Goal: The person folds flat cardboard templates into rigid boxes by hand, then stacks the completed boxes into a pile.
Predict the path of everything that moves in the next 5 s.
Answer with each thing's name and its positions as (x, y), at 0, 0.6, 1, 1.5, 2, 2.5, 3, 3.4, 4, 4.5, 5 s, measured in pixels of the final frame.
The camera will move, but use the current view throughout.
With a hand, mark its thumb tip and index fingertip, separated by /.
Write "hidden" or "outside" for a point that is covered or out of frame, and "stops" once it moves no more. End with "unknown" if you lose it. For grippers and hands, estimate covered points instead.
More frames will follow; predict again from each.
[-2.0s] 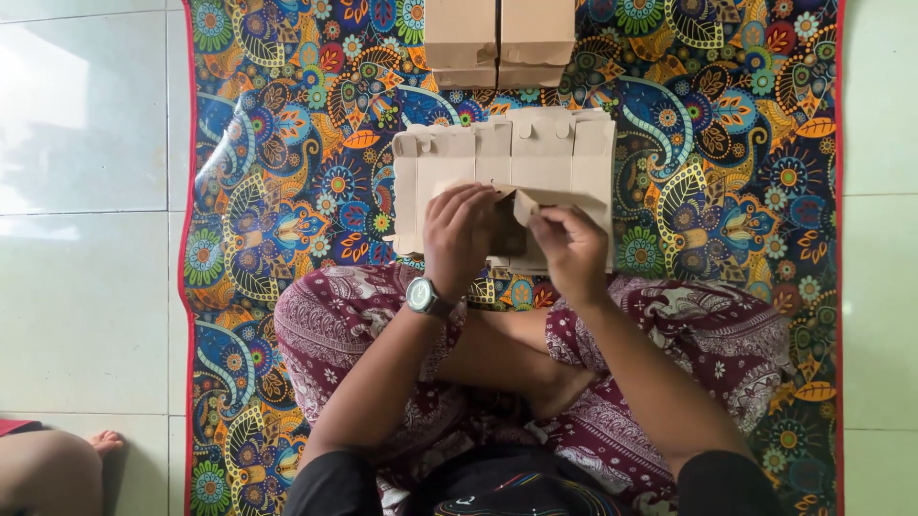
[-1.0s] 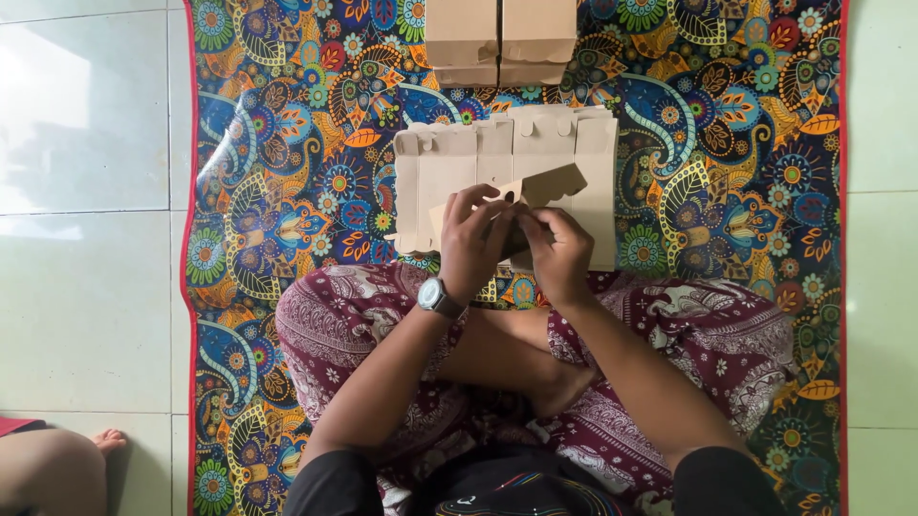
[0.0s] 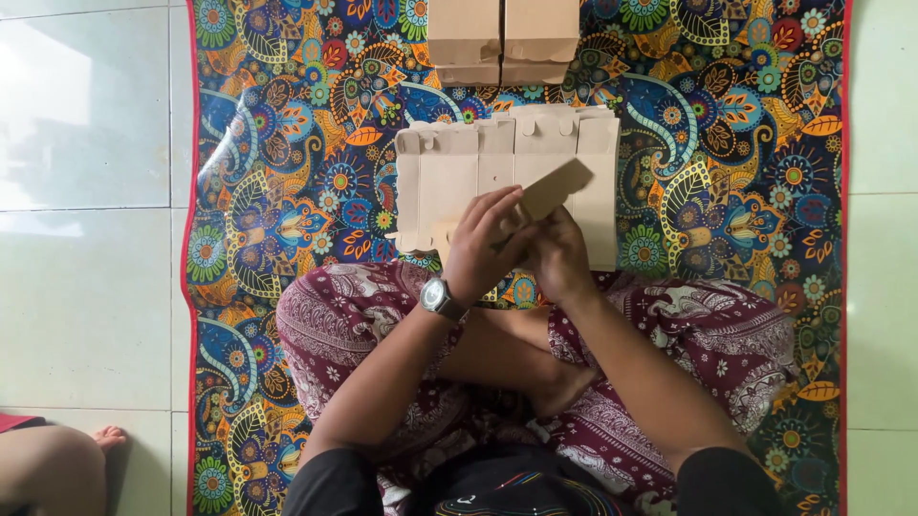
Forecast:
brown cardboard box: (525, 209) (509, 196) (499, 211) (490, 208) (490, 203) (491, 200) (490, 197) (493, 193) (526, 201) (522, 170) (527, 178)
left hand: (534, 228)/(522, 190) (471, 200)/(464, 163) (483, 203)/(453, 191) (512, 222)/(516, 217) (511, 223)/(515, 211) (514, 225)/(516, 213) (515, 233)/(515, 204) (525, 236)/(520, 213) (465, 193)/(464, 151) (463, 168)/(471, 125) (466, 180)/(491, 166)
right hand: (527, 225)/(522, 216) (558, 208)/(569, 206) (552, 204)/(559, 198) (527, 221)/(533, 210) (536, 221)/(533, 221) (529, 220)/(534, 220) (530, 219)/(534, 218) (514, 230)/(525, 222) (584, 177)/(606, 129) (580, 157)/(575, 116) (585, 180)/(569, 169)

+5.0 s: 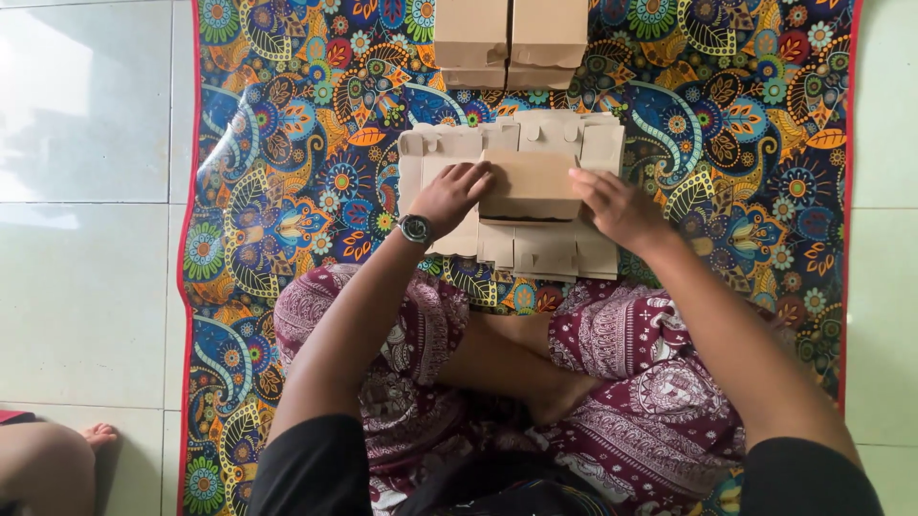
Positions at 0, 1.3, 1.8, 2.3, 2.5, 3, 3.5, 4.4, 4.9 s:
brown cardboard box: (531, 186) (653, 43) (613, 14) (610, 18) (604, 19) (604, 14) outside stops
brown cardboard box: (472, 26) (472, 26) (472, 26) (472, 26) (472, 26) (472, 26) outside outside outside
brown cardboard box: (549, 26) (549, 26) (549, 26) (549, 26) (549, 26) (549, 26) outside outside outside
left hand: (470, 187)/(496, 173) (458, 101)/(439, 55) (441, 16)/(427, 18) (433, 10)/(427, 13) (433, 10)/(427, 15) (434, 13)/(423, 15) (458, 17)/outside (477, 30)/(460, 1) (465, 37)/(440, 4)
right hand: (589, 191)/(573, 179) (674, 80)/(693, 73) (629, 38)/(645, 37) (629, 45)/(640, 43) (624, 46)/(636, 45) (622, 37)/(638, 32) (583, 22)/outside (598, 24)/(602, 8) (600, 26)/(603, 10)

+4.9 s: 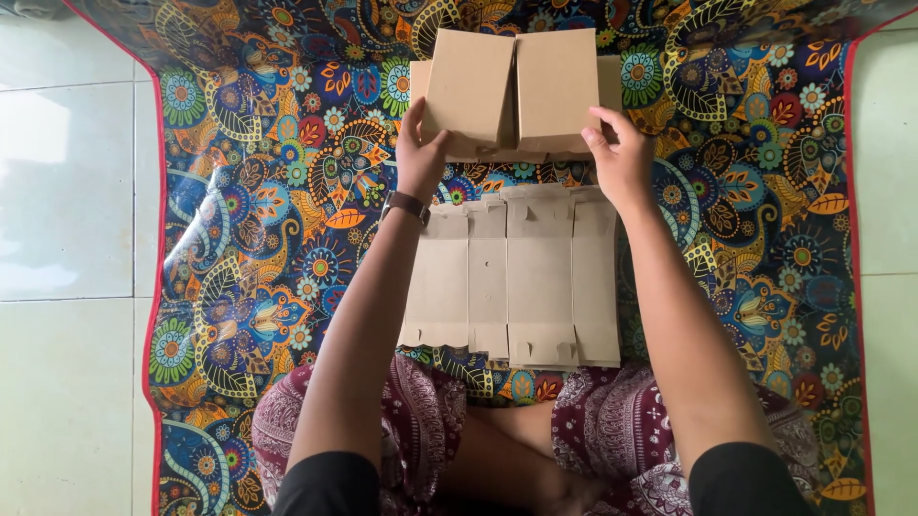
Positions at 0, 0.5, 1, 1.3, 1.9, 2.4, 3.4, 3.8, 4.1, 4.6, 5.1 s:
brown cardboard box: (468, 92) (457, 104) (457, 96) (433, 97) (472, 87) (479, 85) (479, 85) (479, 84) (481, 85) (483, 85) (482, 93)
left hand: (449, 130)/(422, 97) (403, 120)/(417, 84) (471, 122)/(484, 97) (428, 130)/(444, 111) (458, 123)/(438, 86) (467, 125)/(446, 85) (466, 124)/(445, 86) (467, 124)/(445, 86) (469, 119)/(446, 84) (472, 122)/(449, 85) (398, 197)/(384, 192)
right hand: (590, 130)/(593, 112) (596, 131)/(601, 106) (602, 126)/(605, 105) (605, 124)/(606, 107) (593, 127)/(597, 111) (591, 121)/(597, 105) (587, 126)/(600, 94) (587, 124)/(600, 96) (587, 119)/(601, 97) (591, 118)/(605, 98) (594, 280)/(610, 255)

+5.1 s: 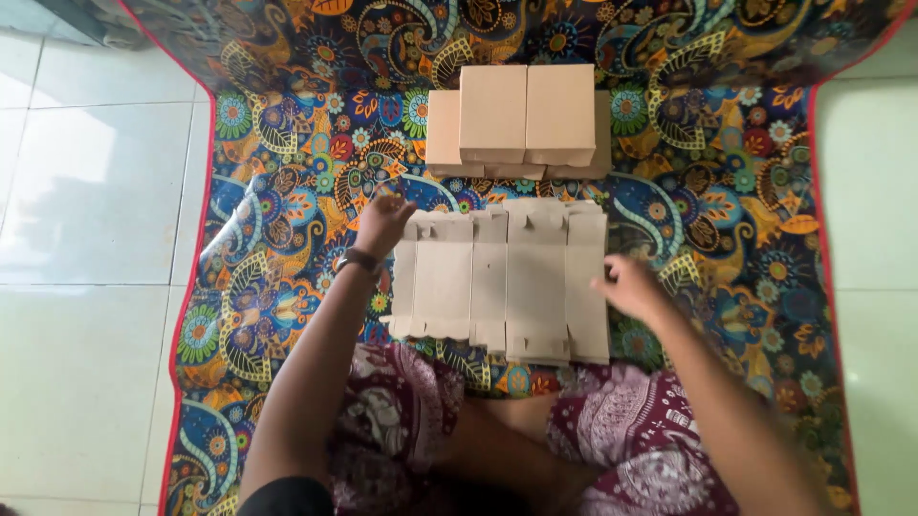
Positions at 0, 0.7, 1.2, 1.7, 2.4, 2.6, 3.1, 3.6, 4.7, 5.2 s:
flat cardboard box template: (499, 281) (503, 270) (501, 274) (506, 273) (506, 265) (504, 300) (505, 277) (504, 250) (498, 264) (523, 263)
left hand: (416, 203)/(403, 199) (412, 268)/(407, 268) (422, 247)/(409, 259) (424, 261)/(422, 253) (415, 276)/(408, 276) (404, 285)/(409, 293) (418, 276)/(415, 265) (416, 250)/(411, 233) (424, 259)/(418, 252) (462, 278)/(475, 254)
right hand: (590, 279)/(605, 259) (579, 311)/(604, 302) (578, 300)/(604, 289) (592, 292)/(610, 285) (608, 298)/(612, 292) (605, 313)/(606, 304) (598, 298)/(608, 289) (607, 272)/(613, 262) (558, 287)/(570, 265) (585, 278)/(582, 236)

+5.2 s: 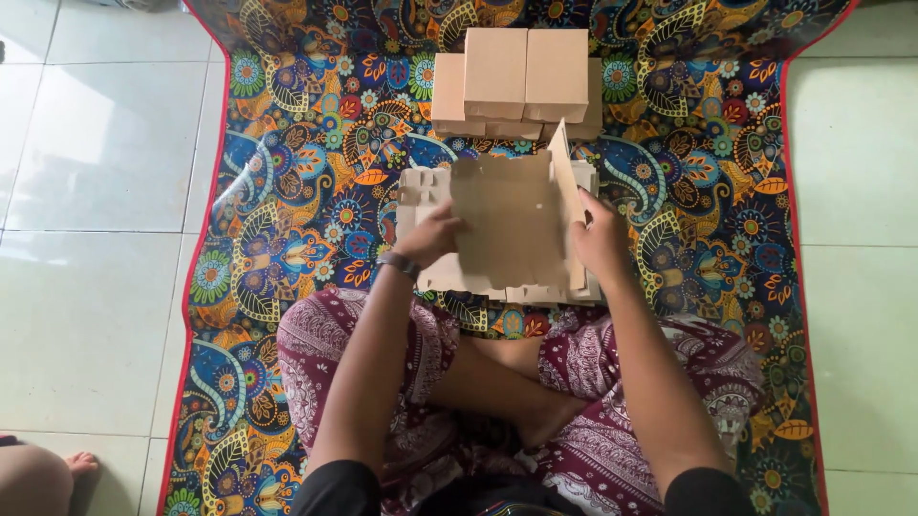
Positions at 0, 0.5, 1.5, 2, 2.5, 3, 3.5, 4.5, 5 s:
flat cardboard box template: (519, 218) (505, 239) (497, 236) (504, 238) (507, 238) (508, 241) (519, 220) (523, 233) (519, 238)
left hand: (463, 233)/(475, 212) (471, 240)/(474, 222) (447, 209)/(447, 227) (476, 242)/(473, 235) (476, 247)/(479, 237) (489, 266)/(466, 249) (480, 226)/(471, 224) (546, 232)/(528, 199) (538, 232)/(519, 196)
right hand: (577, 227)/(574, 190) (515, 262)/(512, 239) (508, 273)/(517, 224) (505, 276)/(519, 225) (494, 297)/(498, 231) (504, 295)/(509, 237) (554, 243)/(564, 201) (550, 253)/(559, 220) (552, 253)/(567, 216)

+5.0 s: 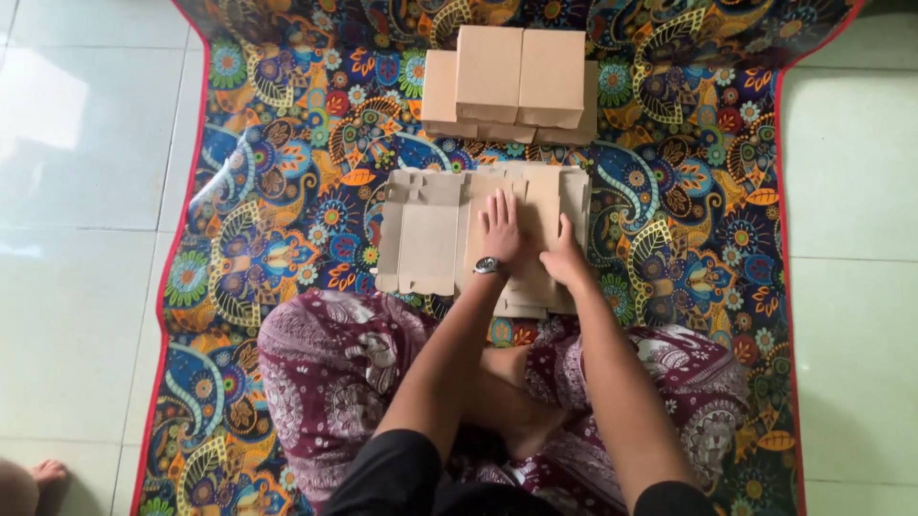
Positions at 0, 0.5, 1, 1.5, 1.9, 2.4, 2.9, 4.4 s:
flat cardboard box template: (514, 236) (509, 213) (518, 225) (516, 214) (516, 212) (514, 222) (520, 226) (512, 221)
left hand: (532, 230)/(513, 193) (429, 208)/(409, 182) (470, 232)/(438, 224) (457, 244)/(442, 222) (494, 265)/(475, 251) (466, 290)/(438, 290) (473, 293)/(468, 291) (507, 279)/(496, 267)
right hand: (547, 253)/(562, 214) (575, 251)/(580, 231) (515, 290)/(509, 289) (528, 270)/(527, 289) (572, 252)/(600, 269) (540, 292)/(544, 271) (498, 344)/(514, 296) (548, 270)/(559, 254)

